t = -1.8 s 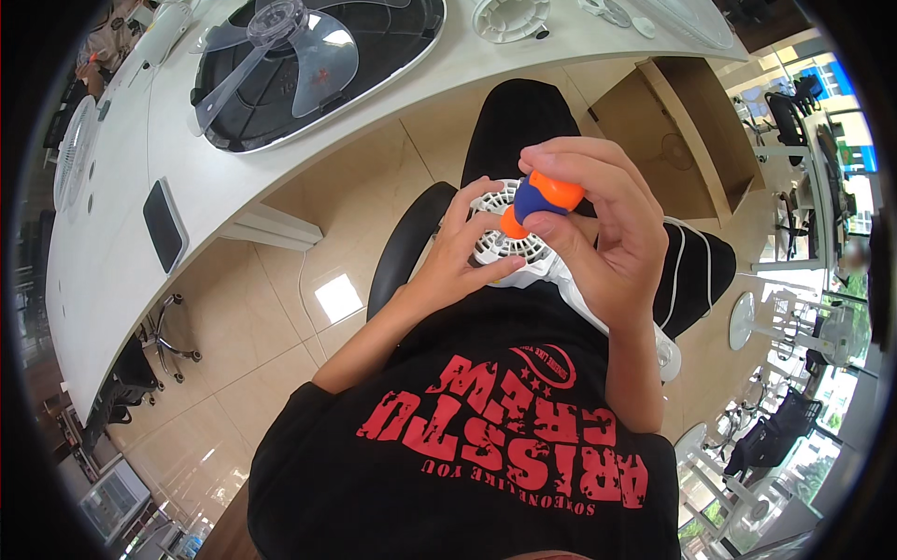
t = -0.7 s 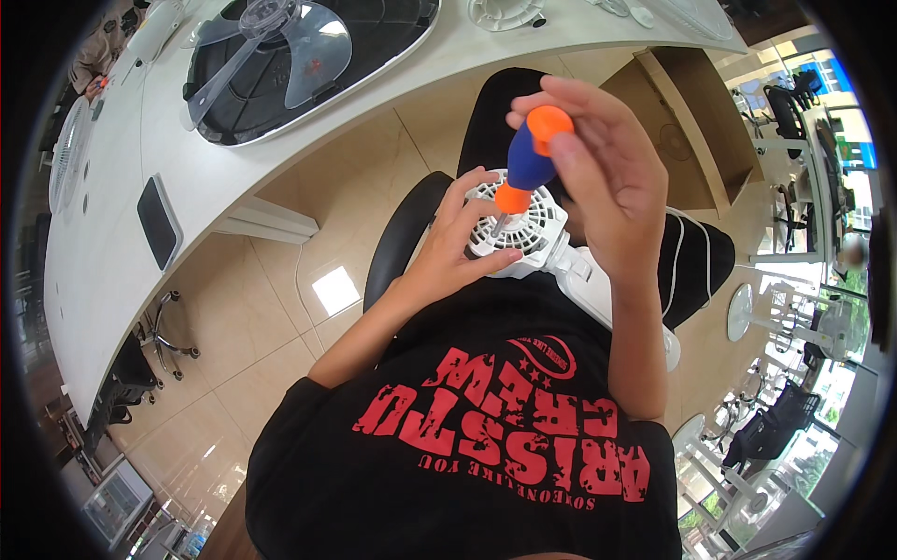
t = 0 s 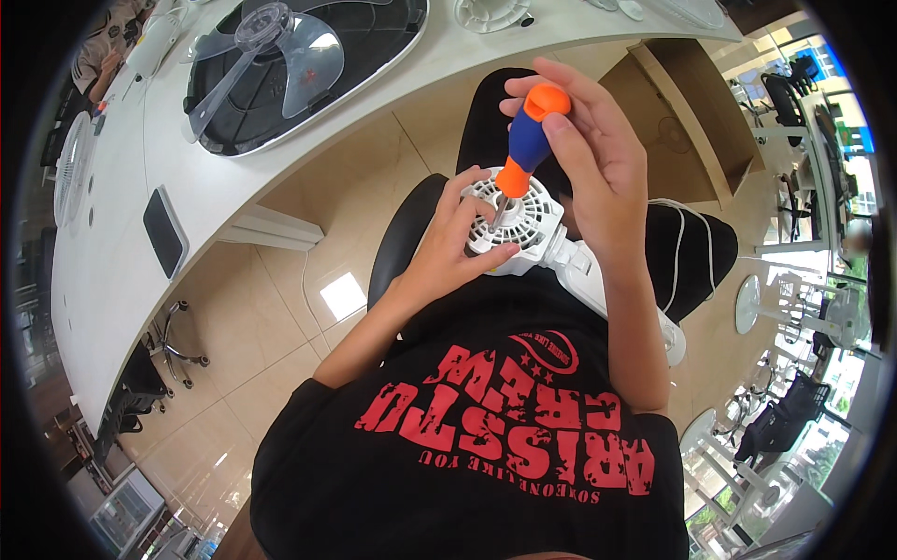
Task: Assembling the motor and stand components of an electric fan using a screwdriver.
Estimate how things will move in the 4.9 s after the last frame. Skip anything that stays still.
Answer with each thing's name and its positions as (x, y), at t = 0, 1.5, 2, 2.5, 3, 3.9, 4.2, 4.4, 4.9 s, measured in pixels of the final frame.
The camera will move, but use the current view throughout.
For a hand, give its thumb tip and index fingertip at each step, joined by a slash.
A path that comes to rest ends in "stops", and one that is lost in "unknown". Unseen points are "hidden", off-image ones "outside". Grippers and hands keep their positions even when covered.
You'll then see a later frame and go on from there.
orange and blue screwdriver: (519, 168) (594, 137) (601, 149) (596, 151) (594, 151) (597, 156) (607, 164) (603, 161) (599, 161)
left hand: (512, 253)/(489, 222) (479, 195)/(476, 192) (486, 162)/(483, 158) (524, 173)/(528, 170) (531, 184)/(535, 180) (552, 189)/(560, 182) (569, 171)/(576, 164) (585, 49)/(586, 46) outside
right hand: (545, 121)/(532, 64) (610, 156)/(596, 143) (595, 168)/(596, 141) (590, 171)/(589, 143) (588, 171)/(586, 144) (595, 178)/(592, 150) (602, 182)/(598, 157) (599, 180)/(596, 156) (595, 181)/(590, 157)

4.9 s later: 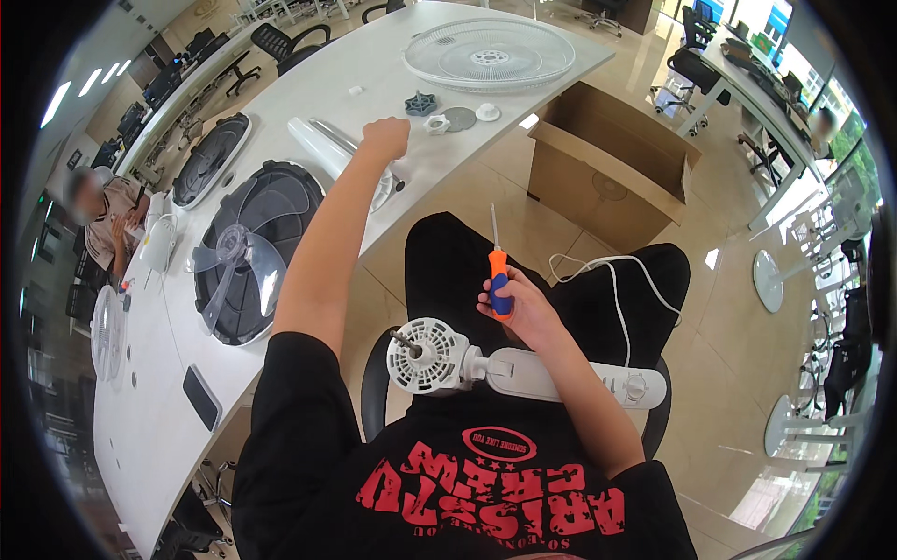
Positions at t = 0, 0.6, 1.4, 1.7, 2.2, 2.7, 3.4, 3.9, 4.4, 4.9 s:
orange and blue screwdriver: (499, 270) (498, 271) (487, 275) (483, 278) (483, 280) (504, 280) (472, 298) (472, 306) (469, 306) (482, 305)
white vented motor cover: (425, 354) (425, 354) (425, 354) (425, 354) (425, 354) (431, 353) (415, 352) (413, 357) (404, 355) (342, 348)
left hand: (393, 151)/(399, 139) (379, 153)/(370, 143) (217, 362)/(203, 367) (228, 342)/(209, 343) (231, 347)/(214, 347) (443, 409)/(417, 329) (423, 392)/(387, 326) (426, 396)/(378, 330) (415, 400)/(368, 318) (366, 402)/(294, 311)
right hand: (498, 290)/(494, 269) (497, 291)/(494, 269) (475, 289)/(465, 277) (471, 290)/(461, 283) (470, 291)/(463, 284) (491, 290)/(485, 284) (457, 308)/(458, 307) (455, 316)/(455, 317) (451, 318)/(454, 319) (462, 318)/(470, 317)

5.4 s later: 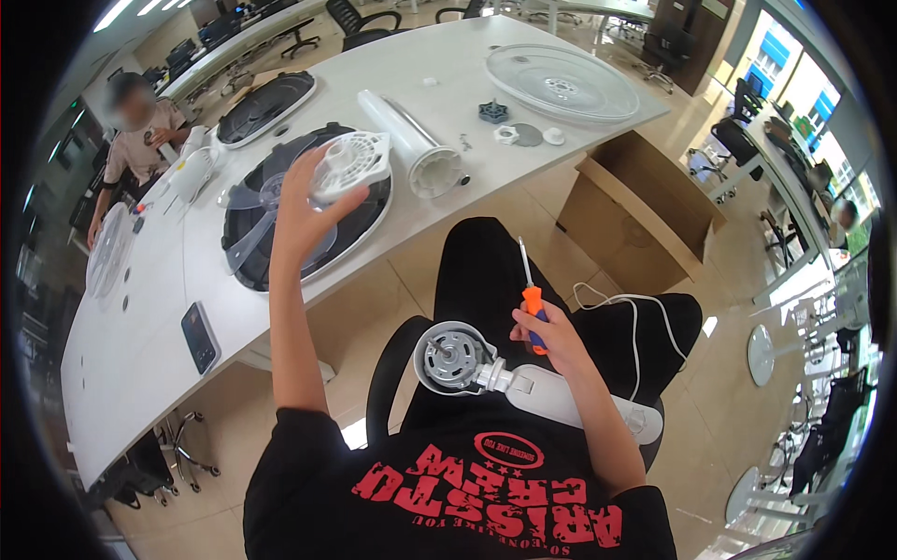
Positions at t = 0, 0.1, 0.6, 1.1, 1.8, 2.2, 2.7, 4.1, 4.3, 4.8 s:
orange and blue screwdriver: (534, 305) (532, 308) (536, 300) (524, 305) (571, 294) (556, 308) (566, 327) (498, 147) (492, 140) (503, 148)
white vented motor cover: (352, 162) (353, 151) (444, 97) (441, 114) stops
white fan motor and control column: (541, 392) (541, 392) (541, 392) (541, 392) (541, 392) (539, 383) (539, 366) (552, 363) stops
left hand: (355, 190)/(325, 145) (362, 175)/(332, 131) (446, 120)/(425, 90) (438, 127)/(419, 92) (436, 395)/(391, 308) (465, 388)/(423, 314) (476, 362)/(440, 297) (477, 354)/(441, 291) (477, 351)/(442, 288) (481, 349)/(445, 281)
right hand: (515, 313)/(520, 312) (514, 315)/(518, 316) (510, 310)/(515, 314) (498, 323)/(502, 324) (540, 300)/(539, 296) (542, 327)/(537, 301) (545, 372)/(565, 308) (493, 164)/(498, 152) (485, 154)/(494, 139) (585, 245)/(588, 226)

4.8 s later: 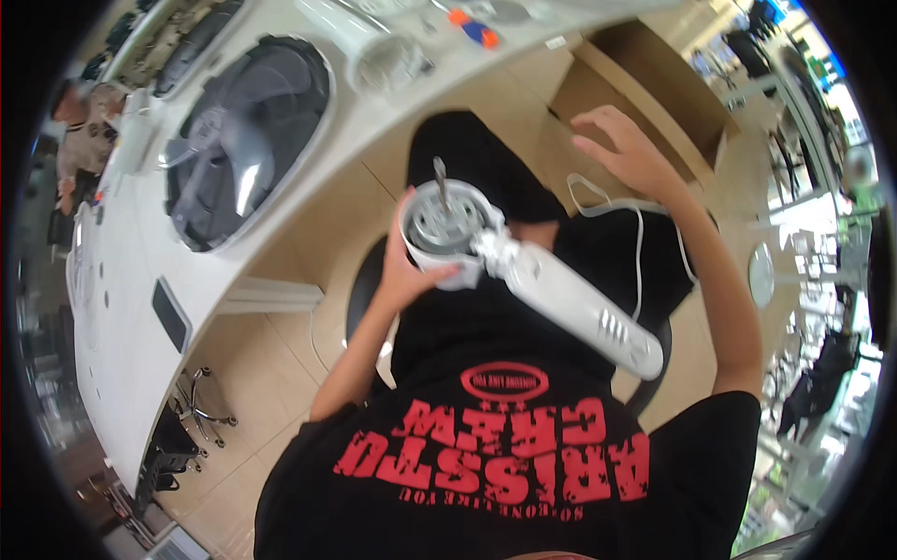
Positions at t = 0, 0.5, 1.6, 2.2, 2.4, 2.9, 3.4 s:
white fan motor and control column: (544, 283) (545, 295) (532, 253) (520, 266) (524, 265) (522, 260) (522, 163)
white power cord: (638, 213) (627, 257) (794, 246) (810, 218) (819, 231) (803, 278) (791, 320)
left hand: (456, 270)/(407, 191) (444, 273)/(400, 190) (432, 275)/(358, 198) (411, 297)/(333, 212) (410, 291)/(330, 205) (558, 307)/(597, 245) (551, 195)/(563, 124)
right hand: (579, 140)/(582, 117) (618, 281)/(624, 286) (848, 221)/(832, 200) (856, 181)/(830, 126) unknown

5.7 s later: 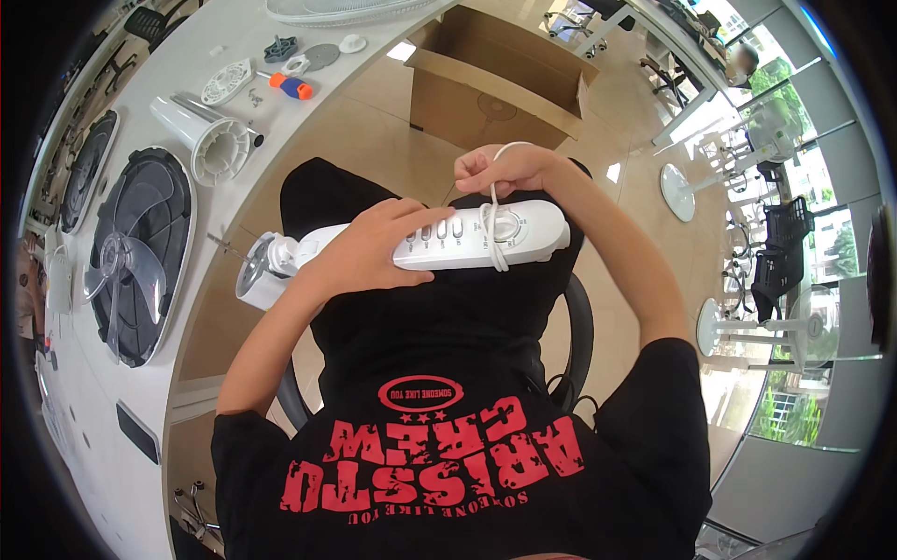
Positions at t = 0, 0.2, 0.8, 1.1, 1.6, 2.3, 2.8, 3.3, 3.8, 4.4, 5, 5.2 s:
white fan motor and control column: (392, 244) (383, 248) (362, 211) (366, 217) (393, 258) (386, 230) (362, 204) (368, 233) (396, 283) (391, 245) (352, 214) (363, 235)
white power cord: (495, 203) (492, 197) (475, 206) (491, 203) (497, 220) (497, 236) (477, 190) (469, 202) (505, 260) (519, 220) (476, 176) (503, 183)
left hand: (422, 276)/(447, 204) (431, 279)/(457, 218) (419, 215)/(419, 157) (414, 240)/(421, 167) (429, 289)/(460, 232) (428, 261)/(443, 199) (410, 223)/(410, 158) (409, 260)/(420, 188) (430, 317)/(467, 265) (438, 268)/(450, 213) (404, 228)/(399, 156) (414, 250)/(421, 180)
right hand: (459, 176)/(474, 174) (448, 172)/(480, 162) (509, 248)/(481, 248) (510, 192)/(498, 201) (475, 164)/(489, 178) (452, 228)/(472, 212) (519, 251)/(497, 246) (484, 214)/(475, 217) (475, 169)/(483, 172) (448, 244)/(479, 228) (546, 250)/(520, 266) (502, 216)/(493, 228)

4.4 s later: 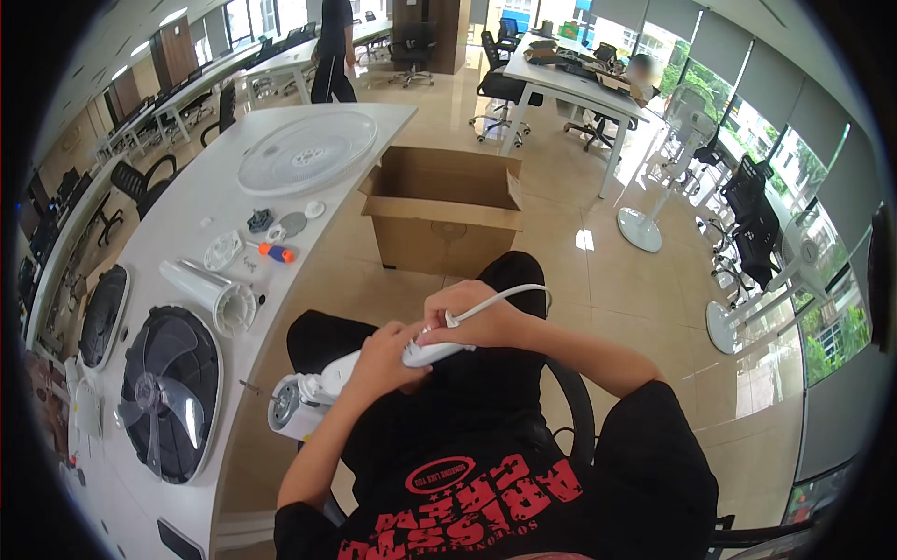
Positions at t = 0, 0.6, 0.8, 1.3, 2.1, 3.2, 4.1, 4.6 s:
white fan motor and control column: (385, 361) (348, 341) (360, 355) (391, 385) (345, 336) (393, 396) (394, 380) (399, 367)
white power cord: (469, 312) (435, 291) (463, 290) (466, 344) (407, 288) (476, 371) (476, 381) (478, 370)
left hand: (428, 370)/(425, 325) (390, 344)/(372, 291) (401, 358)/(392, 305) (437, 403)/(453, 356) (385, 338)/(371, 287) (432, 418)/(448, 370) (436, 398)/(430, 375) (456, 397)/(444, 357)
right hand: (422, 345)/(443, 328) (507, 329)/(489, 349) (471, 317)/(466, 328) (434, 303)/(442, 299) (507, 320)/(482, 341) (409, 273)/(424, 289) (446, 376)/(441, 364) (445, 355)/(439, 347)

